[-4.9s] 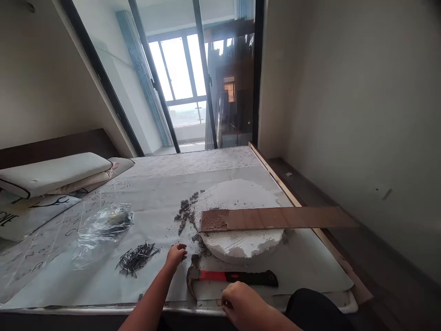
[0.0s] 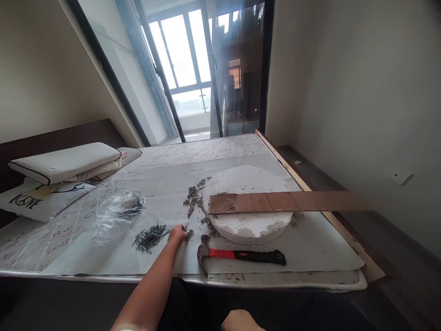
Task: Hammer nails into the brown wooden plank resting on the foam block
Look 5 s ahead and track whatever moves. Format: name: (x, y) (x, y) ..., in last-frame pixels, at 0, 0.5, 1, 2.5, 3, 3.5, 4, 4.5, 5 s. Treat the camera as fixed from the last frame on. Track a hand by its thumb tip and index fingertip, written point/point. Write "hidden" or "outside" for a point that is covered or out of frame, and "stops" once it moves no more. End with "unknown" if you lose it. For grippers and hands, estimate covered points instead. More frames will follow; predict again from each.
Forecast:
red and black claw hammer: (240, 256) (240, 256) (240, 256) (259, 204) (259, 205) (261, 209) (262, 209) (259, 211) (261, 214)
small steel nail: hidden hidden (187, 227) (225, 194) (233, 193) stops
left hand: (185, 236)/(185, 233) (185, 240)/(185, 236) (187, 229)/(186, 229) (226, 192)/(226, 194) (233, 192)/(234, 192) (234, 193)/(236, 193) (235, 192)/(236, 194) stops

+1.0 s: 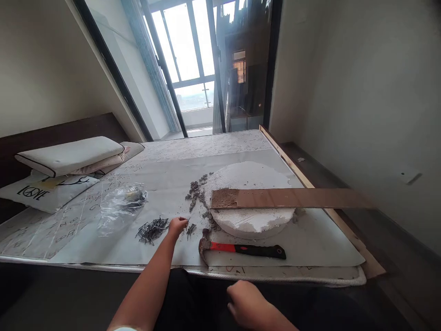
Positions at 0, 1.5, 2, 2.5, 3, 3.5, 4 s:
red and black claw hammer: (240, 249) (259, 199) (259, 200) (262, 204) (262, 204) (259, 205) (261, 209)
small steel nail: (187, 221) (225, 188) (233, 187) stops
left hand: (187, 222)/(187, 222) (226, 186)/(227, 188) (233, 186)/(235, 187) (235, 188)/(236, 188) (235, 187)/(236, 189) stops
right hand: (229, 306)/(230, 306) (256, 206)/(260, 213) (257, 209)/(261, 213) (260, 212)/(264, 217) (260, 214)/(265, 218) (257, 212)/(261, 218) (257, 216)/(263, 222)

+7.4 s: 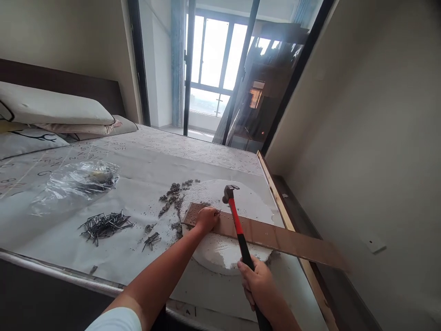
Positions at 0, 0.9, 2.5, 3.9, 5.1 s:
red and black claw hammer: (243, 243) (240, 244) (248, 254) (255, 253) (259, 244)
small steel nail: hidden hidden hidden (247, 257) (226, 211)
left hand: (218, 214)/(219, 216) (210, 205)/(212, 206) (143, 249)/(142, 247) (213, 280)/(213, 294) (226, 212)/(226, 211)
right hand: (235, 260)/(237, 266) (235, 263)/(236, 266) (237, 269)/(233, 260) (247, 267)/(244, 261) (252, 267)/(250, 257)

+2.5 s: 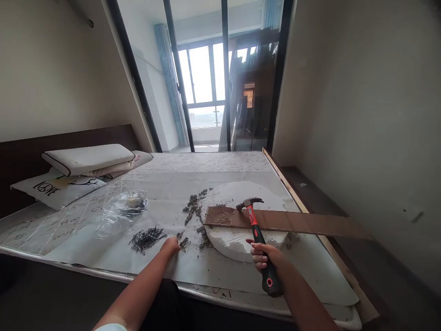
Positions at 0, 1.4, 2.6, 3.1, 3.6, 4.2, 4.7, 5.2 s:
red and black claw hammer: (258, 234) (263, 231) (265, 223) (268, 222) (258, 226) (265, 220) (259, 222) (255, 226)
small steel nail: hidden (248, 228) (238, 206) (239, 206) (239, 207) stops
left hand: (179, 249)/(178, 247) (225, 243)/(229, 256) (238, 207)/(239, 206) stops
right hand: (250, 245)/(248, 241) (257, 242)/(255, 239) (261, 240)/(261, 236) (262, 238)/(262, 235) (257, 242)/(256, 239) (260, 241)/(258, 236) (259, 245)/(257, 239) (258, 248)/(255, 242)

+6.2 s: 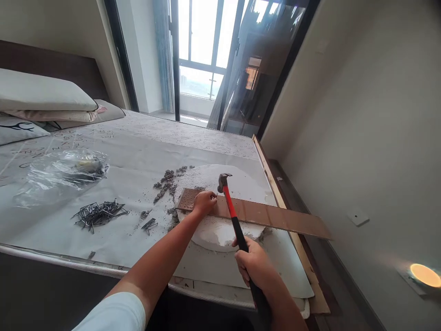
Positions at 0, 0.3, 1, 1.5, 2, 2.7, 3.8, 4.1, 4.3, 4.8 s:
red and black claw hammer: (237, 226) (236, 227) (237, 231) (240, 226) (237, 229) (242, 231) (259, 221) (259, 219) (256, 217) (246, 222)
small steel nail: hidden hidden hidden hidden hidden (148, 223) (222, 193) stops
left hand: (216, 197)/(218, 197) (216, 197)/(218, 197) (214, 199)/(217, 199) (206, 190)/(208, 192) (199, 185)/(199, 188) (147, 229)/(146, 224) (224, 191)/(217, 200) (223, 192)/(217, 200) stops
right hand: (240, 256)/(235, 244) (240, 257)/(235, 244) (239, 259)/(233, 247) (239, 257)/(235, 246) (238, 255)/(234, 246) (239, 253)/(234, 243) (257, 243)/(251, 234) (257, 241)/(251, 232) (255, 243)/(249, 234) (248, 251)/(240, 239)

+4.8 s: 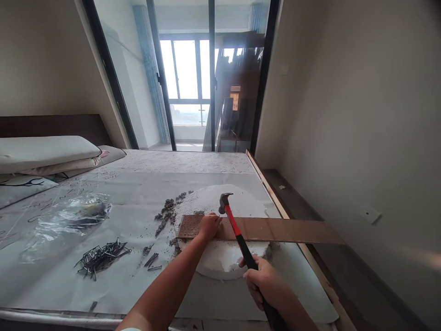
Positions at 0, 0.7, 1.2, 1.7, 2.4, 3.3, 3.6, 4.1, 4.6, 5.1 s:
red and black claw hammer: (243, 244) (237, 249) (239, 246) (237, 250) (239, 251) (245, 253) (246, 251) (255, 243) (260, 241) (255, 241)
small steel nail: hidden hidden hidden hidden hidden (157, 262) (167, 239) (214, 217) (223, 217) (223, 218)
left hand: (221, 217)/(221, 224) (220, 219)/(220, 227) (221, 220)/(220, 227) (215, 220)/(217, 216) (188, 212)/(190, 209) (152, 269)/(155, 274) (169, 240)/(170, 242) (218, 214)/(214, 222) (224, 215)/(223, 220) (224, 217)/(223, 222)
right hand: (247, 275)/(240, 264) (244, 283)/(238, 271) (242, 285)/(236, 272) (243, 286)/(237, 274) (244, 284)/(239, 275) (245, 279)/(242, 271) (245, 275)/(242, 268) (255, 270)/(250, 260) (264, 268)/(256, 259) (258, 271)/(251, 260)

